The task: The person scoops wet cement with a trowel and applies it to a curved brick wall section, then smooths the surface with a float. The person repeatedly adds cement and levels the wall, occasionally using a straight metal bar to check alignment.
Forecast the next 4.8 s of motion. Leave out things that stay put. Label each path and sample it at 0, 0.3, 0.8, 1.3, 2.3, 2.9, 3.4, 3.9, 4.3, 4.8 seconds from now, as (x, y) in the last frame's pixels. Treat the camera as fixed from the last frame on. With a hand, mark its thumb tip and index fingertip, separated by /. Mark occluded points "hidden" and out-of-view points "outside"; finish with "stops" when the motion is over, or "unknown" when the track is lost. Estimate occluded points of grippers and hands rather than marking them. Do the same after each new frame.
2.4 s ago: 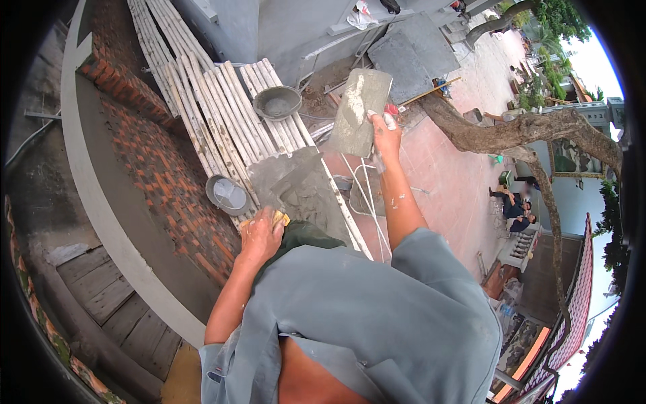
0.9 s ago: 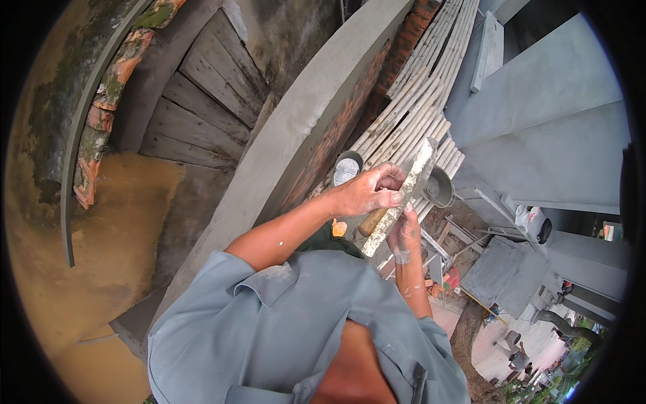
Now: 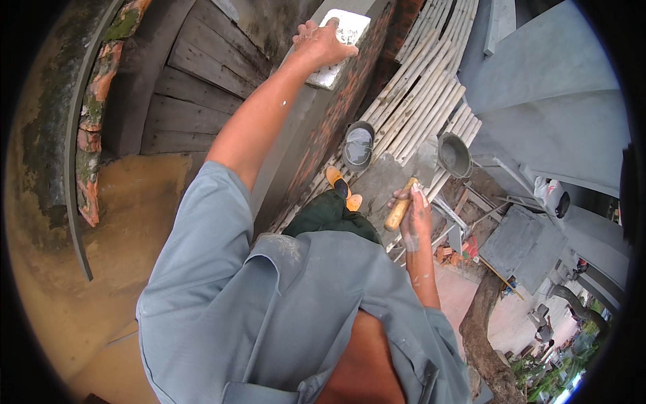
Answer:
white rectangular foam float: (337, 47) (277, 136) (316, 68) (259, 170) (224, 234) (238, 194) (191, 242) (206, 243) (229, 220) (199, 184)
pointed trowel with wooden handle: (417, 177) (409, 170) (416, 172) (408, 176) (395, 189) (384, 197) (208, 184) (138, 255) (149, 270) (145, 268)
left hand: (352, 54)/(333, 19) (288, 151)/(270, 108) (328, 82)/(315, 47) (268, 191)/(250, 149) (236, 254)/(214, 222) (253, 214)/(235, 180) (210, 241)/(221, 212) (154, 263)/(160, 258) (160, 276)/(166, 272) (157, 275)/(162, 271)
right hand: (416, 185)/(406, 195) (409, 177)/(402, 188) (416, 180)/(410, 186) (412, 179)/(406, 185) (402, 193)/(395, 197) (391, 203)/(385, 210) (235, 248)/(242, 244) (223, 253)/(202, 238) (252, 226)/(223, 224) (232, 206)/(212, 165)

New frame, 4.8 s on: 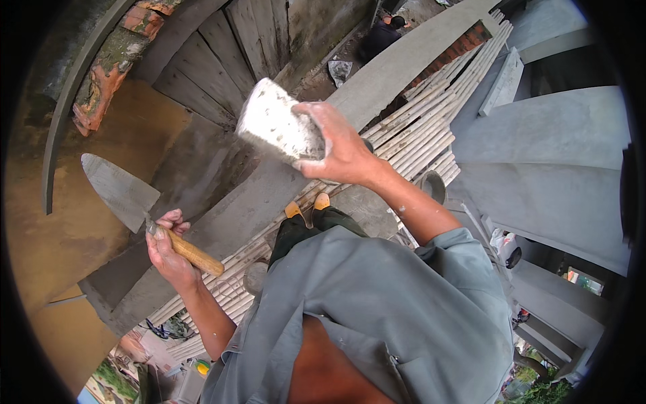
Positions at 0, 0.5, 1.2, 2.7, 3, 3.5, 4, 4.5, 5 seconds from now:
white rectangular foam float: (283, 127) (405, 111) (363, 143) (409, 100) (372, 128) (384, 109) (244, 191) (221, 223) (216, 222)
pointed trowel with wooden handle: (145, 214) (153, 188) (160, 166) (173, 183) (112, 276) (130, 361) (210, 378) (279, 357) (298, 334)
left hand: (160, 226)/(169, 223) (165, 202)/(175, 200) (172, 185)/(182, 185) (192, 213)/(198, 206) (134, 288)/(139, 278) (140, 357)/(142, 349) (210, 371)/(214, 366) (281, 351)/(286, 348) (302, 329)/(306, 330)
right hand: (309, 164)/(304, 115) (412, 110)/(409, 106) (365, 143)/(367, 140) (420, 93)/(413, 100) (383, 118)/(376, 122) (383, 115)/(394, 91) (270, 198)/(225, 176) (243, 222)/(201, 216) (240, 222)/(193, 217)

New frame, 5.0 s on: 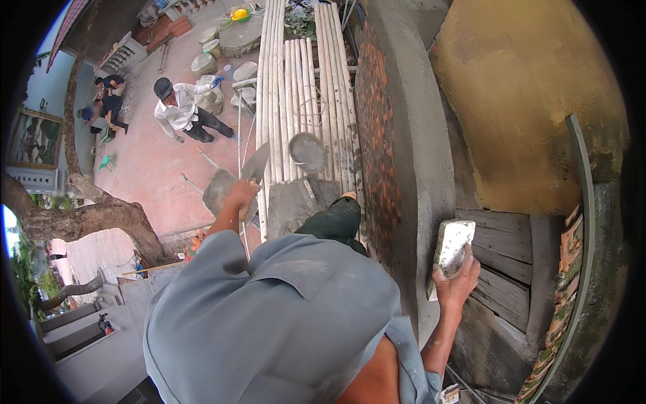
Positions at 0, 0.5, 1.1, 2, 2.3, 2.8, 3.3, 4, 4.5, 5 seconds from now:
white rectangular foam float: (451, 255) (443, 246) (426, 105) (443, 116) (427, 77) (401, 19) outside outside outside (401, 13)
pointed trowel with wooden handle: (250, 177) (275, 154) (303, 93) (297, 78) (294, 79) (308, 45) (303, 35) (300, 36) (308, 27) (315, 28)
left hand: (255, 187)/(249, 188) (279, 166)/(275, 169) (304, 103)/(301, 105) (301, 85)/(296, 88) (297, 87)/(293, 90) (309, 51)/(305, 54) (304, 41)/(300, 44) (303, 40)/(299, 43) (309, 32)/(306, 35) (315, 33)/(312, 35)
right hand: (438, 272)/(470, 245) (428, 265)/(460, 239) (419, 127)/(438, 99) (432, 132)/(457, 108) (418, 98)/(442, 72) (395, 31)/(406, 13) (400, 2)/outside (416, 2)/outside (407, 0)/outside (384, 13)/(404, 8)

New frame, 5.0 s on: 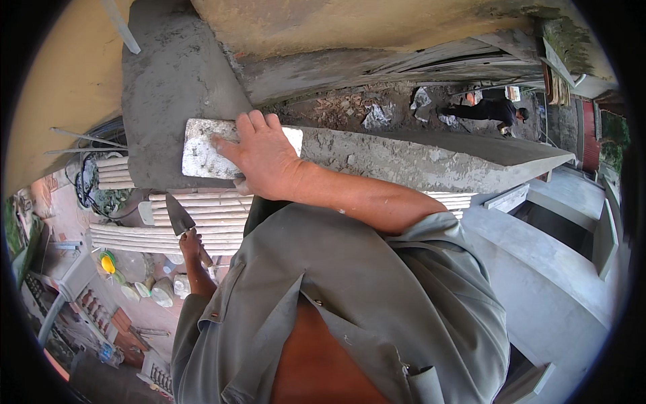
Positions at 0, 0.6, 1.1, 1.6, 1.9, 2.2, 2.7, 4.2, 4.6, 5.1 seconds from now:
white rectangular foam float: (238, 150) (341, 140) (462, 173) (433, 161) (334, 140) (425, 186) (417, 277) (331, 226) (317, 212) (337, 225)
pointed trowel with wooden handle: (185, 228) (183, 213) (188, 204) (195, 208) (195, 192) (200, 181) (206, 170) (300, 191) (293, 194) (314, 195)
left hand: (193, 228)/(195, 232) (191, 212)/(192, 216) (196, 209)/(195, 211) (202, 214)/(199, 219) (198, 203)/(195, 209) (194, 194)/(190, 199) (192, 180)/(187, 183) (292, 207)/(285, 200) (289, 208)/(282, 201) (307, 207)/(305, 200)
right hand: (242, 186)/(220, 140) (363, 176)/(376, 132) (464, 183)/(481, 170) (438, 178)/(457, 157) (353, 176)/(379, 135) (427, 222)/(462, 211) (429, 284)/(429, 284) (350, 230)/(345, 238) (334, 212)/(335, 222) (351, 226)/(349, 232)

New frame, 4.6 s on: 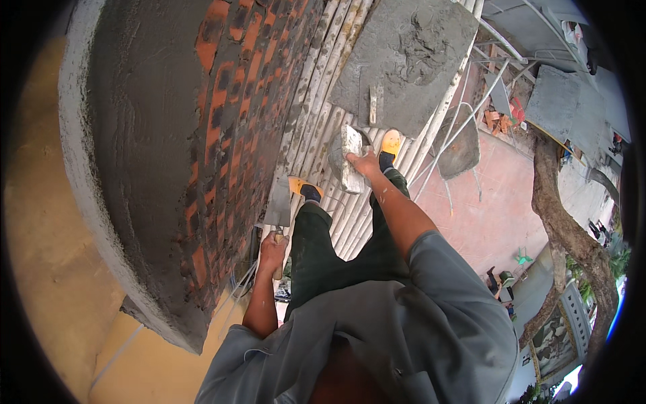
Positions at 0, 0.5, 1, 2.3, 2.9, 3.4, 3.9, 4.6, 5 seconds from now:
white rectangular foam float: (351, 159) (389, 136) (436, 167) (365, 167) (349, 146) stops
pointed trowel with wooden handle: (278, 221) (306, 180) (358, 142) (298, 171) (321, 178) (353, 162) (319, 175) (279, 225) (264, 247)
small round bucket of cement: (343, 155) (343, 155) (353, 157) (294, 145) stops
left hand: (287, 237)/(281, 237) (312, 199)/(305, 194) (357, 158)/(351, 148) (296, 183)/(291, 174) (328, 193)/(320, 187) (367, 188)/(354, 176) (324, 209)/(312, 194) (280, 277)/(274, 250) (272, 297)/(262, 271)
right hand: (345, 155)/(372, 147) (386, 131)/(402, 130) (438, 161)/(445, 161) (361, 160)/(377, 155) (431, 157)/(429, 159) (463, 154)/(463, 155) (431, 161)/(433, 164) (386, 188)/(393, 189) (402, 155)/(406, 153)

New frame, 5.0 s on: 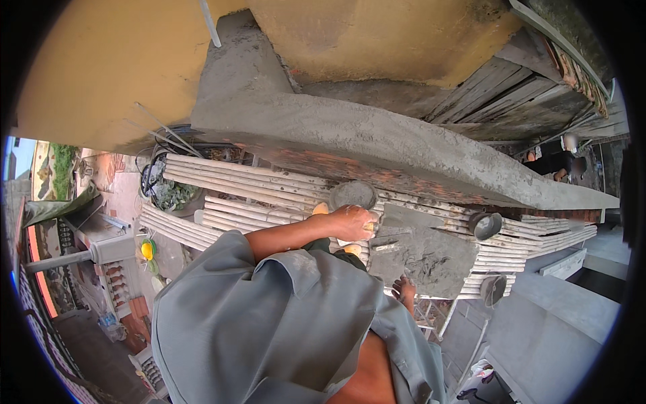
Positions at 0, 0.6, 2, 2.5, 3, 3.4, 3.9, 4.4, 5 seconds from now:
pointed trowel with wooden handle: (382, 221) (380, 219) (195, 109) (211, 74) stops
long straight metal bar: (565, 42) (565, 42) (565, 42) (565, 42) (548, 27) (533, 17) (516, 5) (569, 52) (525, 47)
left hand: (369, 236)/(372, 223) (365, 243)/(361, 225) (212, 84)/(199, 82) (176, 167)/(167, 170) (238, 56)/(225, 42) outside (516, 18)/outside (531, 32)/(511, 14) (345, 16)/(347, 32)
right hand: (403, 275)/(401, 277) (418, 280)/(416, 281) (399, 270)/(397, 273) (407, 268)/(405, 272) (413, 275)/(413, 279) (375, 313)/(373, 316) (336, 323)/(334, 324) (355, 318)/(354, 320) (522, 157)/(513, 151)

